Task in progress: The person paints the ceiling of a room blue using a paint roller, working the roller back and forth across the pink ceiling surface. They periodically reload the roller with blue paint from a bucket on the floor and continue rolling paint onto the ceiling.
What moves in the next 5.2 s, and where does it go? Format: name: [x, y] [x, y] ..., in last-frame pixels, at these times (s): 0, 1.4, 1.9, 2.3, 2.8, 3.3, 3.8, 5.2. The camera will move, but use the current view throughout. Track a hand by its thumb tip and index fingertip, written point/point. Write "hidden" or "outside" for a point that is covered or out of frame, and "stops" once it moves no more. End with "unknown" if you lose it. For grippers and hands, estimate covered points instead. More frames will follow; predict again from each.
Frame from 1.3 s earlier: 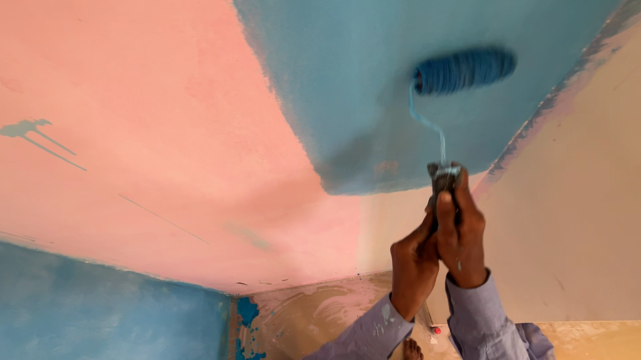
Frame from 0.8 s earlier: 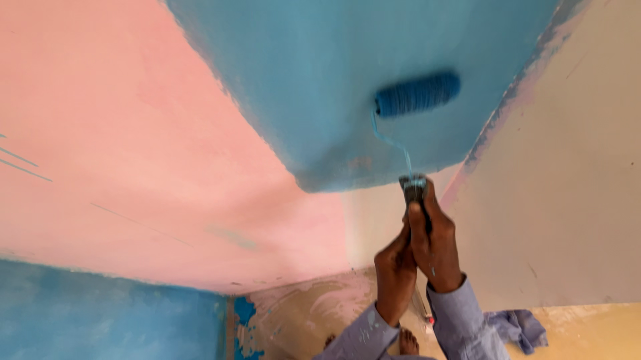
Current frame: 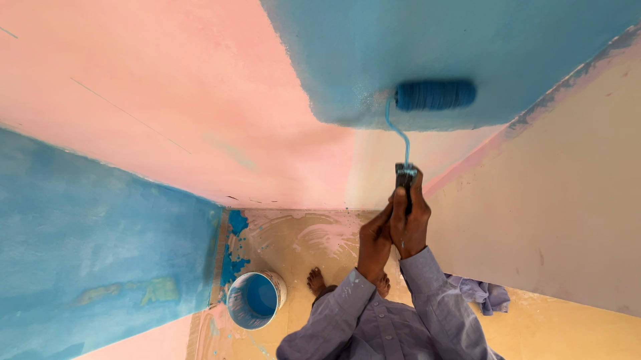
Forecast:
blue paint roller with black handle: [403, 135] [372, 151] [371, 154] [374, 151] [376, 152] [391, 146] [416, 139] [447, 159]
left hand: [391, 225]/[393, 201] [366, 228]/[369, 209] [368, 233]/[372, 213] [368, 232]/[372, 213] [369, 233]/[373, 212] [382, 228]/[386, 207] [401, 226]/[410, 206] [432, 236]/[442, 217]
right hand: [402, 187]/[410, 166] [367, 194]/[379, 173] [371, 198]/[382, 178] [371, 197]/[382, 177] [374, 200]/[389, 179] [389, 194]/[396, 176] [414, 190]/[421, 170] [446, 205]/[456, 186]

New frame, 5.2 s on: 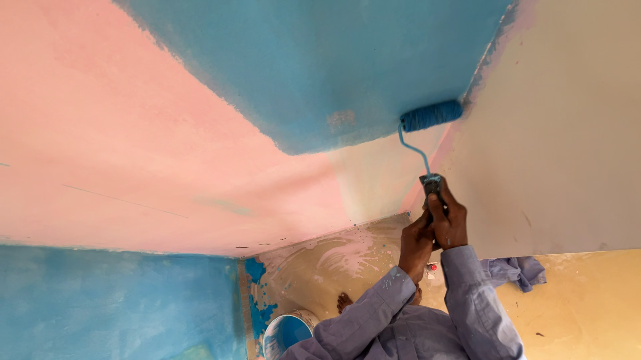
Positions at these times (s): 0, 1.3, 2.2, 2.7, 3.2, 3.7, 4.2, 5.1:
blue paint roller with black handle: [421, 152] [430, 121] outside outside [417, 81] outside [388, 117] [311, 250]
left hand: [431, 228]/[436, 207] [442, 219]/[445, 193] [493, 73]/[486, 14] [426, 137]/[426, 95] [411, 189]/[409, 156] [406, 128]/[400, 80] [395, 213]/[392, 183] [384, 327]/[345, 297]
right hand: [433, 195]/[437, 174] [442, 176]/[451, 152] outside [439, 78]/[465, 32] [417, 143]/[429, 116] [412, 50]/[427, 2] [389, 168]/[389, 148] [338, 315]/[332, 288]

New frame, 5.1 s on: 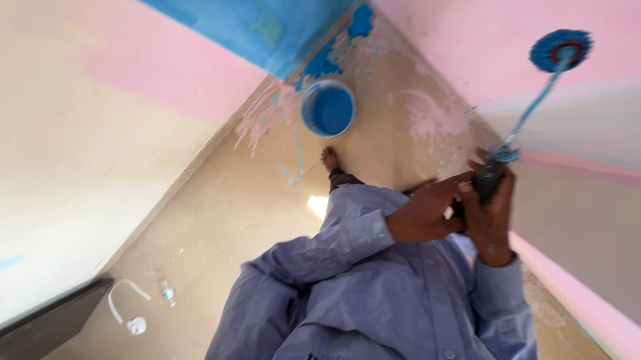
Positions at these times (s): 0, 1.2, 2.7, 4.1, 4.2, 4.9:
blue paint roller with black handle: [531, 108] [334, 115] [340, 124] [367, 175] [369, 178] [363, 168]
left hand: [465, 225]/[475, 173] [327, 189]/[324, 178] [324, 197]/[326, 202] [317, 198]/[321, 197] [317, 198]/[321, 197] [313, 201]/[317, 198]
right hand: [465, 181]/[490, 158] [329, 126]/[326, 134] [334, 110]/[337, 119] [338, 197]/[353, 193] [338, 195]/[353, 192] [339, 187]/[354, 178]

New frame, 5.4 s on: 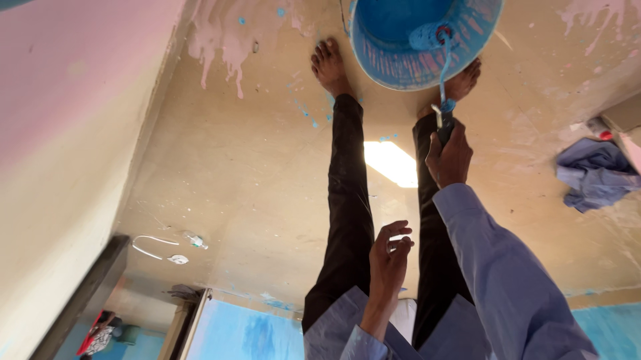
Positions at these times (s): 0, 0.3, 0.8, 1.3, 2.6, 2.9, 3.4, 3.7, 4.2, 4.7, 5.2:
blue paint roller with black handle: [444, 76] [466, 111] [449, 83] [448, 75] [484, 134] outside hidden hidden hidden hidden hidden
left hand: [407, 239]/[408, 223] [410, 239]/[411, 223] [406, 238]/[407, 224] [407, 236]/[410, 221] [432, 208]/[426, 178] outside/[550, 307] unknown
right hand: [431, 125]/[450, 107] [434, 153]/[464, 137] [429, 130]/[448, 115] [427, 125]/[447, 113] [437, 202]/[433, 194] [509, 319]/[495, 285] outside unknown

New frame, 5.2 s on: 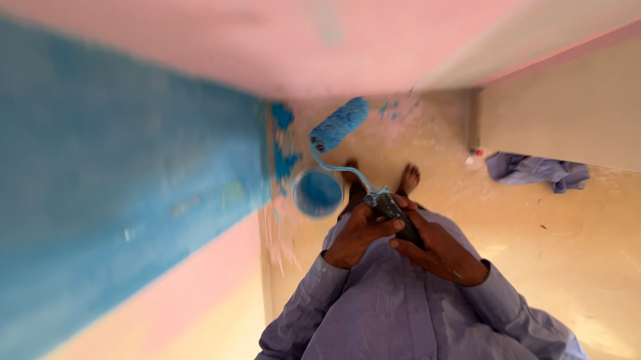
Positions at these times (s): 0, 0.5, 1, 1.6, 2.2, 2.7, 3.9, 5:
blue paint roller with black handle: [349, 169] [319, 219] [306, 265] [302, 255] [292, 256] [315, 219] [430, 23] hidden
left hand: [399, 225]/[403, 204] [354, 234]/[358, 232] [347, 300]/[345, 292] [341, 291]/[339, 289] [333, 284]/[334, 277] [367, 271]/[374, 249] [428, 107]/[425, 77] [528, 16]/outside
right hand: [393, 243]/[391, 196] [356, 250]/[361, 234] [356, 313]/[354, 285] [340, 302]/[343, 286] [333, 300]/[339, 277] [368, 276]/[355, 249] [422, 109]/[422, 93] outside

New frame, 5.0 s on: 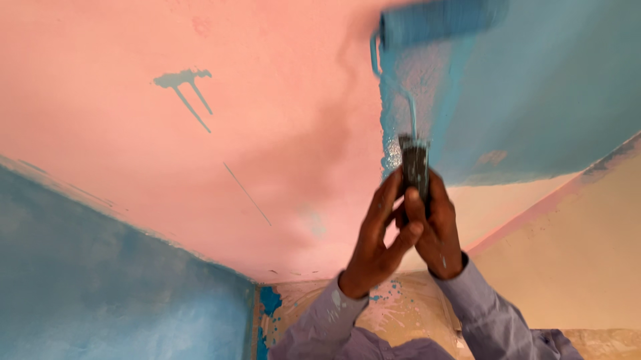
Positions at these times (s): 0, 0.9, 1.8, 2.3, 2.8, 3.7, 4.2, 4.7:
blue paint roller with black handle: [409, 96] [416, 235] [442, 142] outside [534, 7] [417, 284] [403, 280] [403, 274]
left hand: [418, 224]/[398, 168] [433, 300]/[422, 271] [451, 262]/[429, 205] [497, 166]/[470, 75] [503, 134]/[474, 42] [376, 358]/[376, 346] outside outside
right hand: [412, 192]/[408, 169] [422, 280]/[423, 272] [442, 213]/[443, 201] [499, 49]/[482, 54] [513, 3]/[494, 28] [414, 297]/[421, 314] [396, 279]/[400, 292] [396, 277]/[400, 292]

